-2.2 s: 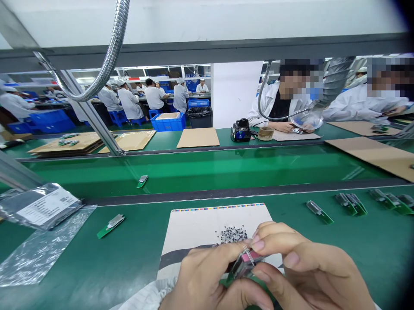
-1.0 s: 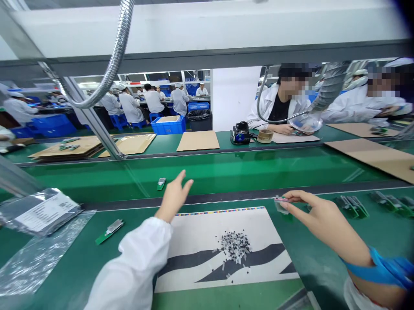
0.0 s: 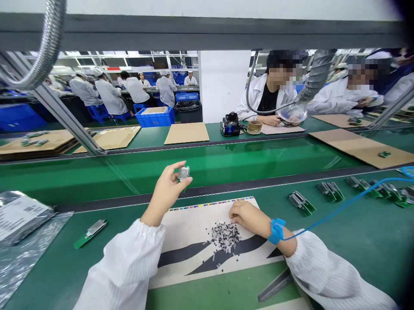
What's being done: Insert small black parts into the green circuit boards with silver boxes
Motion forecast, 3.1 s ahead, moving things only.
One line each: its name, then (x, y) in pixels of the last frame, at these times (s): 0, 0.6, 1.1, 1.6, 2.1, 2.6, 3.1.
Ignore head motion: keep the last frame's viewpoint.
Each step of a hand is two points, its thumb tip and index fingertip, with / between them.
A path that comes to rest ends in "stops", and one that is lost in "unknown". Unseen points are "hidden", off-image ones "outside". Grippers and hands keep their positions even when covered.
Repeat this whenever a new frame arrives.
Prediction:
green circuit board with silver box: (184, 174) hidden (232, 238) (231, 246) (230, 245) (229, 248) (227, 248)
small black and white part: hidden hidden (255, 221) (241, 228) (240, 230) stops
left hand: (191, 177)/(186, 163) (206, 192)/(208, 183) (245, 248)/(239, 226) (247, 255)/(239, 232) (250, 262)/(240, 235) (251, 267)/(241, 237) (248, 262)/(245, 236)
right hand: (230, 220)/(232, 221) (244, 207)/(240, 214) (257, 220)/(251, 224) (253, 230)/(264, 257) (254, 229)/(263, 262) (254, 230)/(270, 265) (250, 231)/(262, 242)

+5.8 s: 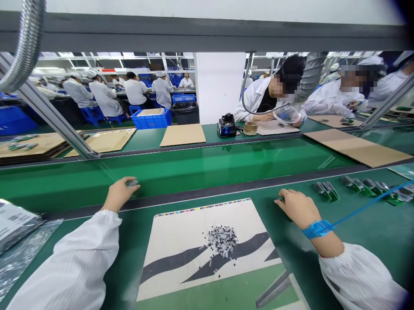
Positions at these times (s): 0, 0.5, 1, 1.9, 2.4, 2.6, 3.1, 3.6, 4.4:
green circuit board with silver box: (283, 199) (278, 215) stops
green circuit board with silver box: (132, 183) (172, 206) (184, 226) (211, 238) (224, 234) (225, 234) (230, 247) (231, 250) (232, 246)
small black and white part: hidden hidden hidden (242, 238) (237, 251) (237, 253) (239, 239) (234, 239) (233, 238)
left hand: (140, 178)/(139, 179) (174, 198)/(173, 186) (189, 216)/(190, 205) (213, 236)/(215, 203) (228, 248)/(240, 255) (228, 251)/(238, 256) (233, 264)/(219, 255) (239, 275)/(228, 271) (236, 267)/(226, 265)
right hand: (279, 199)/(281, 199) (235, 269)/(234, 272) (239, 259)/(237, 270) (247, 239)/(244, 237) (244, 248)/(247, 249) (247, 253)/(255, 254) (252, 241)/(268, 282) (249, 252)/(249, 273) (245, 242)/(261, 278)

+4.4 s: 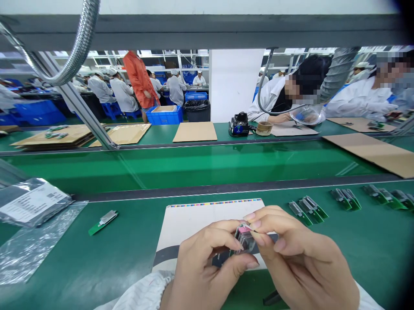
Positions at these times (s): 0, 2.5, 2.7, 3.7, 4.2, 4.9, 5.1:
green circuit board with silver box: (244, 239) hidden (289, 208) stops
green circuit board with silver box: (103, 222) (112, 208) (139, 188) (224, 212) (242, 221) (254, 253) (253, 253)
left hand: (251, 257)/(244, 252) (131, 196)/(113, 206) (151, 179)/(147, 184) (221, 200)/(218, 211) (232, 213)/(230, 204) (253, 263)/(272, 263) (252, 263)/(260, 267)
right hand: (262, 234)/(280, 266) (270, 215)/(267, 211) (246, 262)/(244, 264) (251, 250)/(245, 253) (271, 228)/(257, 236) (278, 238)/(291, 272) (283, 240)/(295, 280)

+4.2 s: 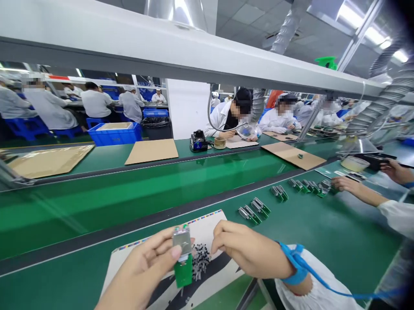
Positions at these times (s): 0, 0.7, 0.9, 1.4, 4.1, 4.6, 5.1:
green circuit board with silver box: (182, 253) (203, 281) (204, 280) (203, 280) hidden (199, 288) (195, 294)
left hand: (184, 242)/(188, 230) (204, 294)/(220, 286) (204, 294)/(211, 296) (207, 296)/(220, 285) unknown
right hand: (225, 244)/(213, 258) (215, 259)/(220, 293) (216, 260)/(221, 300) (215, 262)/(218, 300) (200, 288)/(197, 255) (204, 287)/(201, 256) (206, 282)/(204, 266)

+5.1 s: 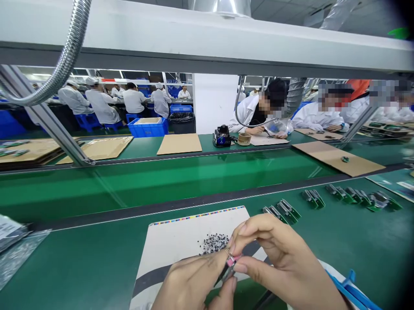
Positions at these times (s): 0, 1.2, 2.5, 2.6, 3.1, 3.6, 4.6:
green circuit board with silver box: (287, 211) (287, 211) (300, 193) (300, 193) (301, 193) (301, 193) hidden
green circuit board with silver box: (278, 214) (278, 214) (284, 212) (284, 213) (284, 213) (293, 208) hidden
green circuit board with silver box: (268, 212) (268, 212) (278, 214) (279, 214) (280, 214) (288, 210) hidden
green circuit board with silver box: (228, 268) (265, 211) (272, 215) (273, 215) (274, 215) (283, 211) hidden
green circuit board with silver box: (291, 209) (291, 209) (304, 191) (304, 191) (305, 191) (305, 192) hidden
right hand: (238, 261)/(236, 247) (266, 212)/(264, 218) (295, 192)/(299, 189) (294, 191)/(299, 188) (295, 193)/(301, 192) (298, 192)/(301, 189) (315, 188)/(314, 183)

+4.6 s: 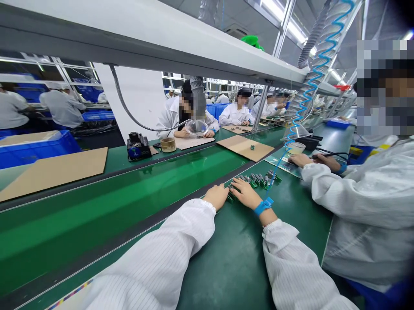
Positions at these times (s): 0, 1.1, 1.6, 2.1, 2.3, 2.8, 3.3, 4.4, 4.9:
left hand: (228, 199)/(228, 193) outside unknown
right hand: (230, 189)/(230, 183) (132, 300)/(125, 296) outside outside outside outside outside unknown

